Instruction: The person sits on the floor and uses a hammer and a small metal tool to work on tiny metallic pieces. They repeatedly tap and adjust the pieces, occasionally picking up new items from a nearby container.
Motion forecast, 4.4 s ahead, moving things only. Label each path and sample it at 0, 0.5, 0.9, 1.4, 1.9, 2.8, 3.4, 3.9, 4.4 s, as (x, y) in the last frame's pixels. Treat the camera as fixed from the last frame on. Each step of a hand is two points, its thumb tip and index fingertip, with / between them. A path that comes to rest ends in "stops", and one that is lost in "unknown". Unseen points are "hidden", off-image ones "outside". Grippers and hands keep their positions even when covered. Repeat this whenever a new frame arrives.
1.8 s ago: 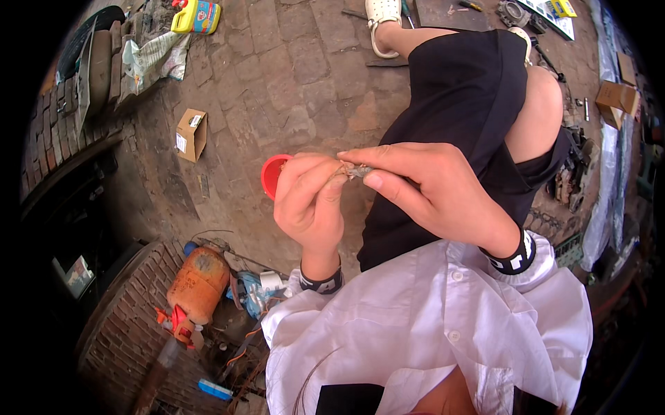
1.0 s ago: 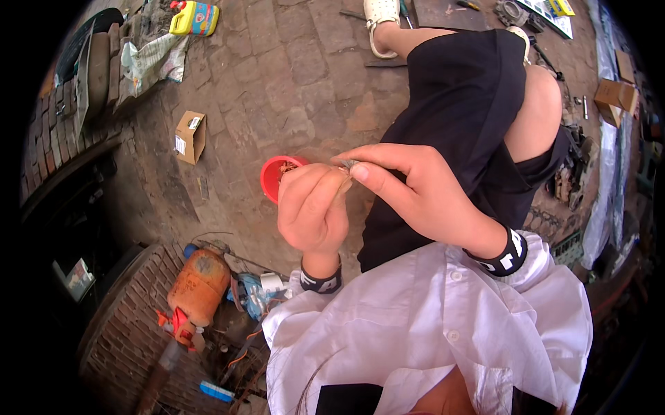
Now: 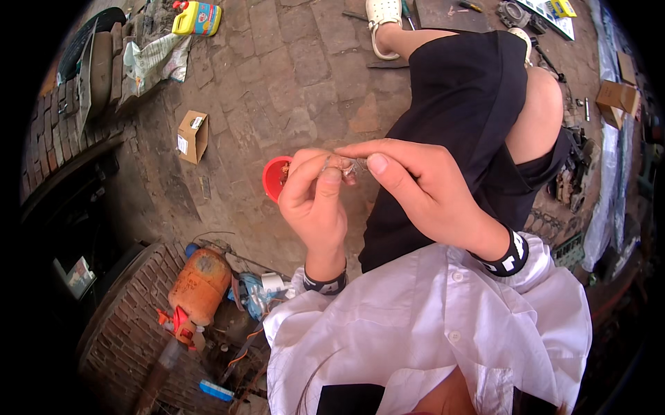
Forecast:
metal utility knife blade: (363, 165) (401, 144) (402, 142) (363, 160) (362, 156) (366, 137) (366, 158) (365, 159) (413, 82)
short copper wire with clear insulation: (344, 167) (350, 169) (356, 163) (344, 156) (343, 155) (346, 151) (347, 152) (348, 153) (349, 176)
left hand: (334, 167)/(341, 159) (345, 168)/(345, 157) (354, 165)/(351, 155) (336, 159)/(343, 152) (341, 158)/(346, 149) (339, 156)/(342, 145) (342, 158)/(349, 147) (345, 159)/(352, 150) (337, 169)/(344, 158)
right hand: (370, 162)/(355, 158) (368, 167)/(364, 164) (367, 157)/(372, 160) (370, 163)/(360, 148) (368, 164)/(362, 146) (371, 141)/(358, 134) (379, 160)/(366, 144) (373, 164)/(364, 149) (408, 101)/(405, 90)

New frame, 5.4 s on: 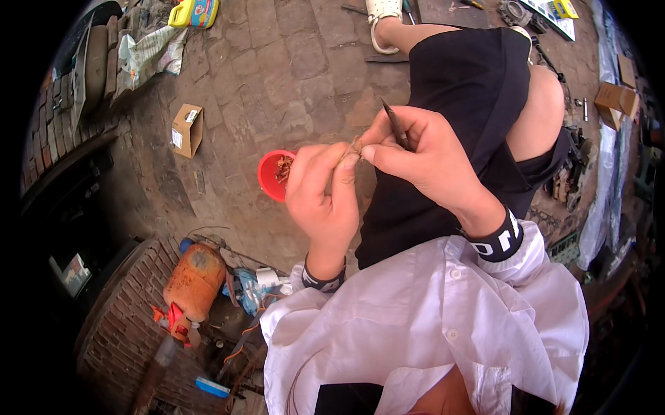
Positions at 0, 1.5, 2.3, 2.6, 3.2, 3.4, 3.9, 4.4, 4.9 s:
left hand: (343, 154)/(345, 146) (347, 154)/(359, 148) (351, 153)/(356, 149) (346, 151)/(356, 144) (351, 150)/(359, 143) (347, 147)/(356, 140) (344, 147)/(351, 139) (339, 150)/(342, 139) (349, 153)/(349, 142)
right hand: (368, 152)/(366, 151) (372, 151)/(372, 152) (370, 146)/(377, 140) (376, 137)/(373, 141) (373, 141)/(380, 143) (369, 138)/(374, 139) (363, 132)/(359, 137) (362, 130)/(363, 141) (365, 145)/(379, 152)

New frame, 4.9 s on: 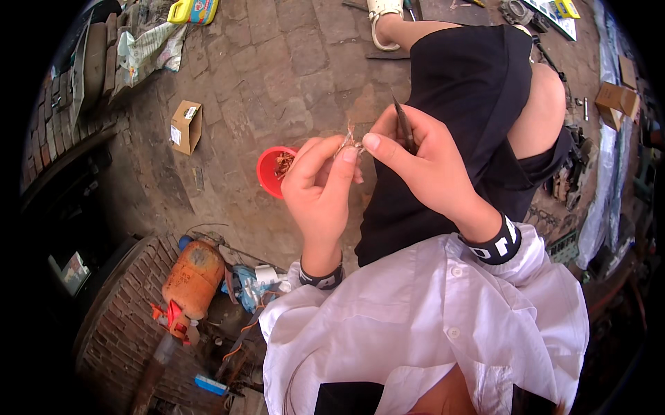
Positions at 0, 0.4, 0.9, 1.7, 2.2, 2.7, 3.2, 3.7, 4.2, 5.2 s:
metal utility knife blade: (405, 129) (395, 161) (412, 154) (414, 142) (386, 168) (414, 147) (398, 151) (384, 154) (384, 147) (397, 145)
short copper wire with clear insulation: (351, 143) (350, 150) (351, 163) (354, 150) (350, 146) (352, 141) (343, 138) (351, 139) stops
left hand: (348, 150)/(349, 138) (344, 155)/(342, 145) (345, 168)/(337, 158) (351, 160)/(344, 146) (354, 152)/(350, 134) (344, 145)/(341, 130) (336, 142)/(338, 127) (341, 143)/(349, 131) (349, 148)/(349, 132) (348, 144)/(353, 131)
right hand: (365, 141)/(379, 148) (366, 162)/(372, 154) (367, 166)/(359, 171) (366, 158)/(375, 154) (368, 164)/(378, 148) (367, 149)/(373, 143) (364, 160)/(377, 149) (371, 165)/(391, 155) (370, 158)/(385, 155) (374, 148)/(395, 125)

